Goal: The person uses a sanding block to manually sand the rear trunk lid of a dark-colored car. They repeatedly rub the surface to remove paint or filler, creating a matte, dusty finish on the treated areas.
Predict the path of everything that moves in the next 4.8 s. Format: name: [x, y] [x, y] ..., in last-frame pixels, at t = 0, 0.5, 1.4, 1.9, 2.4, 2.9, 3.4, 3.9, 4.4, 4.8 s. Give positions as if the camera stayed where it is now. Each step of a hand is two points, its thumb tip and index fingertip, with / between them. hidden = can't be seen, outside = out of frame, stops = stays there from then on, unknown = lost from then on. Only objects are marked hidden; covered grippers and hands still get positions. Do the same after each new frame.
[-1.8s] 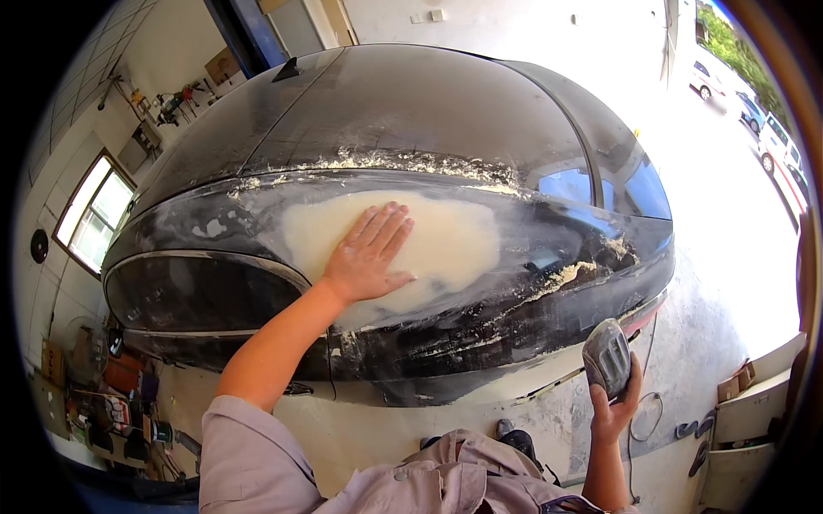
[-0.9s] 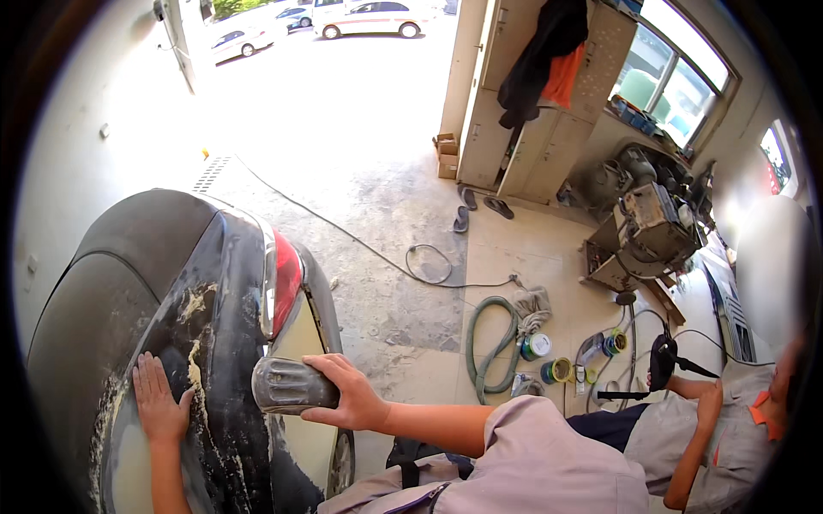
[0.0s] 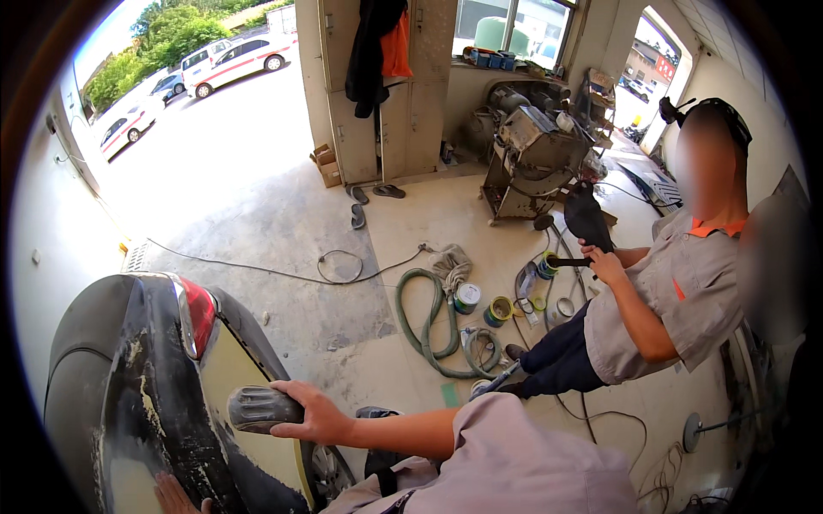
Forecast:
dark gray sanding block: [264, 410] [273, 399] [289, 363] [295, 361] [291, 364] [266, 391] [146, 451] [164, 505] [172, 513] [145, 475]
left hand: [207, 497]/[170, 474] outside/[197, 512] unknown
right hand: [276, 429]/[274, 382] [279, 425]/[278, 377] [297, 385]/[305, 341] [300, 381]/[310, 345] [298, 378]/[304, 355] [268, 359]/[251, 385] [166, 452]/[134, 451] [176, 493]/[174, 513] [183, 502]/outside [156, 463]/[153, 484]

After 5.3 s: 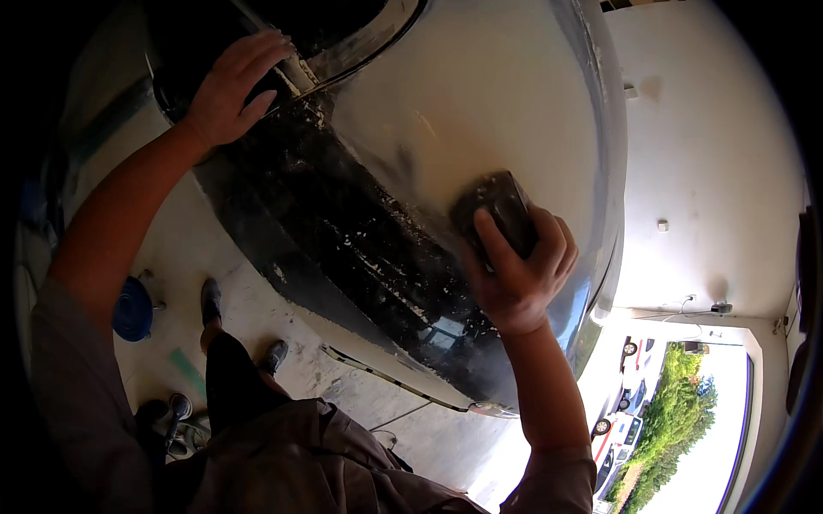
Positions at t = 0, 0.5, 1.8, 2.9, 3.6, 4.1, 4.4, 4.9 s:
dark gray sanding block: [499, 217] [487, 211] [465, 189] [475, 81] [424, 84] [399, 95] [442, 66] [384, 103]
left hand: [264, 90]/[289, 47] [264, 91]/[286, 47] [274, 97]/[294, 51] [287, 98]/[305, 51] stops
right hand: [474, 245]/[481, 215] [467, 249]/[469, 219] [441, 221]/[446, 187] [438, 104]/[457, 63] [400, 120]/[406, 78] [384, 128]/[386, 93] [416, 101]/[422, 60] [379, 128]/[381, 96]

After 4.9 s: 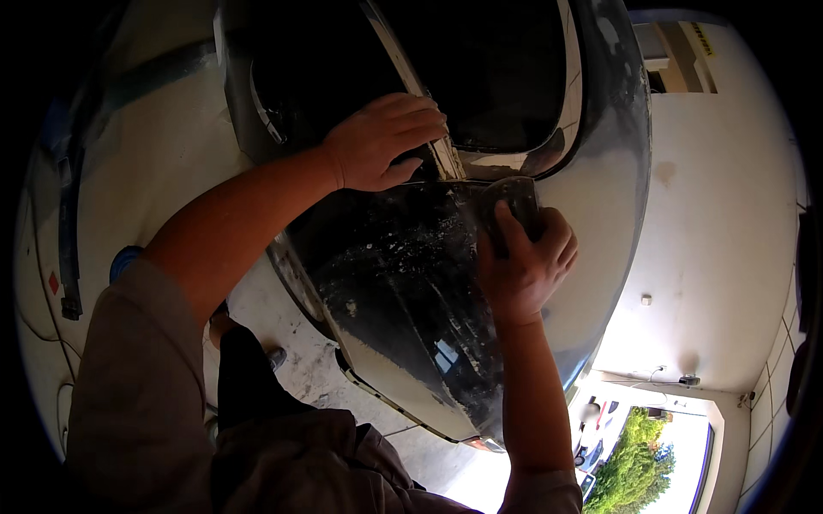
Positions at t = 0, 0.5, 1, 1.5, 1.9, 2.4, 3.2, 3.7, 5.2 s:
dark gray sanding block: [511, 215] [504, 222] [570, 263] [495, 204] [496, 209] [528, 267] [533, 240] [512, 235] [520, 244]
right hand: [498, 230]/[512, 210] [502, 236]/[516, 212] [545, 274]/[565, 254] [478, 233]/[492, 206] [478, 236]/[491, 210] [499, 272]/[516, 248] [505, 251]/[523, 230] [508, 243]/[522, 219] [497, 261]/[512, 236]

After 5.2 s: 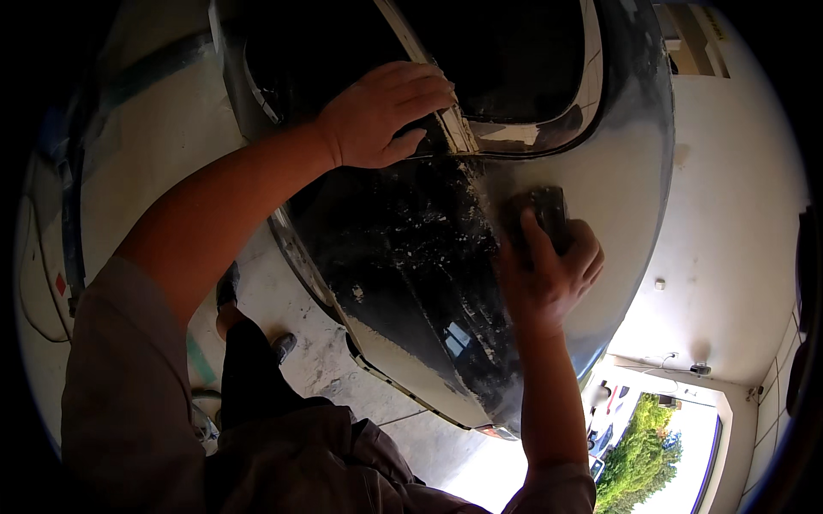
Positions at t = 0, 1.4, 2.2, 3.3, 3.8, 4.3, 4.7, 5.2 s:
dark gray sanding block: [536, 222] [451, 442] [445, 425] [563, 225] [657, 161] [614, 178] [594, 189] [603, 195]
left hand: [418, 131]/[455, 99] [557, 368]/[590, 345] [630, 138]/[649, 91] outside outside [635, 4]/outside stops
right hand: [511, 241]/[528, 214] [432, 446]/[455, 443] [427, 427]/[451, 423] [526, 227]/[573, 217] [631, 135]/[668, 152] [582, 147]/[625, 168] [564, 156]/[610, 174] [575, 163]/[617, 182]

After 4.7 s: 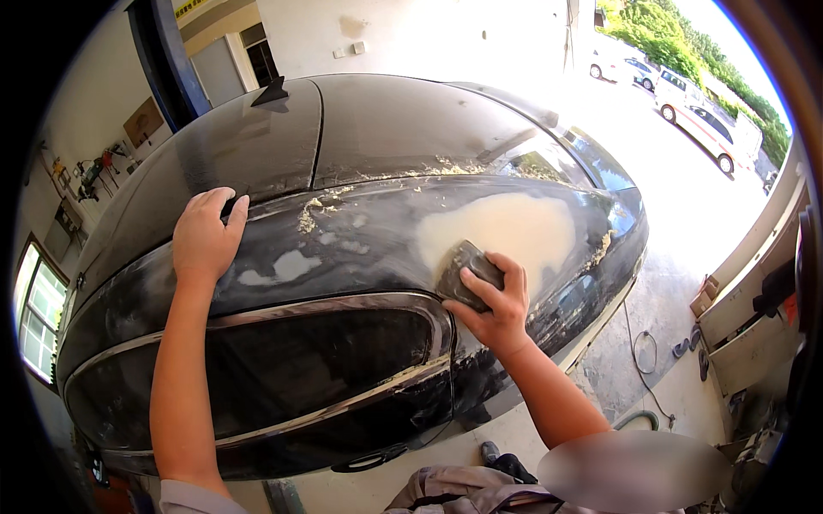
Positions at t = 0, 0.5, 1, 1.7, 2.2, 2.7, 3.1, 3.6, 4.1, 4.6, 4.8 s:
dark gray sanding block: [471, 276] [476, 271] [473, 263] [429, 187] [427, 192] [420, 185] [491, 294] [491, 315] [480, 282] [482, 277] [489, 320]
left hand: [241, 200]/[228, 193] [244, 198]/[230, 196] [240, 196]/[228, 194] [239, 196]/[226, 196] [236, 197]/[223, 195] [237, 190]/[223, 194] [243, 188]/[227, 198] [240, 185]/[224, 194] stops
right hand: [445, 296]/[458, 264] [451, 291]/[465, 258] [447, 285]/[460, 252] [421, 225]/[429, 189] [416, 224]/[424, 188] [410, 218]/[415, 180] [473, 315]/[482, 293] [486, 328]/[482, 318] [477, 308]/[473, 291] [479, 309]/[477, 298] [486, 329]/[476, 329]

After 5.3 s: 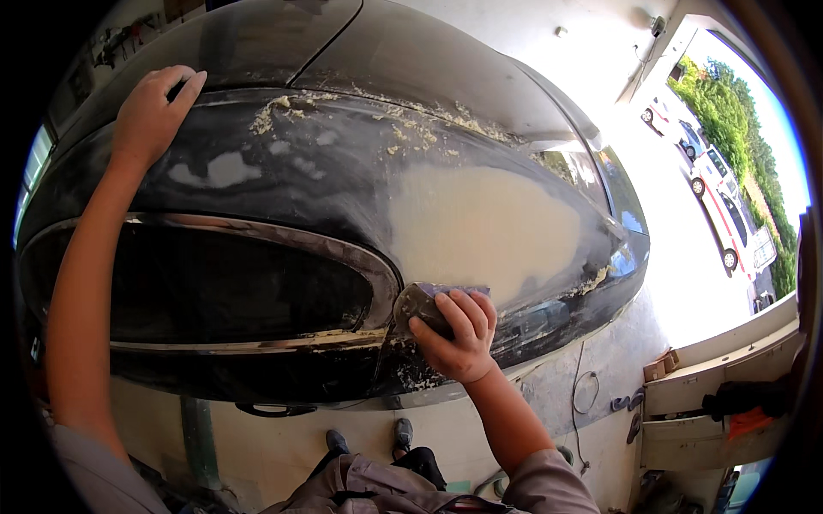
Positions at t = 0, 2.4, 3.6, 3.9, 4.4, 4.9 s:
dark gray sanding block: [435, 310] [498, 205] [547, 204] [543, 245] [478, 240] [533, 162]
left hand: [194, 81]/[185, 77] [478, 217]/[499, 177] [530, 223]/[547, 184] [520, 249]/[547, 218] [456, 248]/[474, 212] [519, 187]/[538, 145]
right hand: [423, 325]/[412, 318] [510, 187]/[511, 187] [561, 193]/[559, 198] [559, 225]/[558, 229] [513, 240]/[517, 247] [558, 150]/[552, 161]

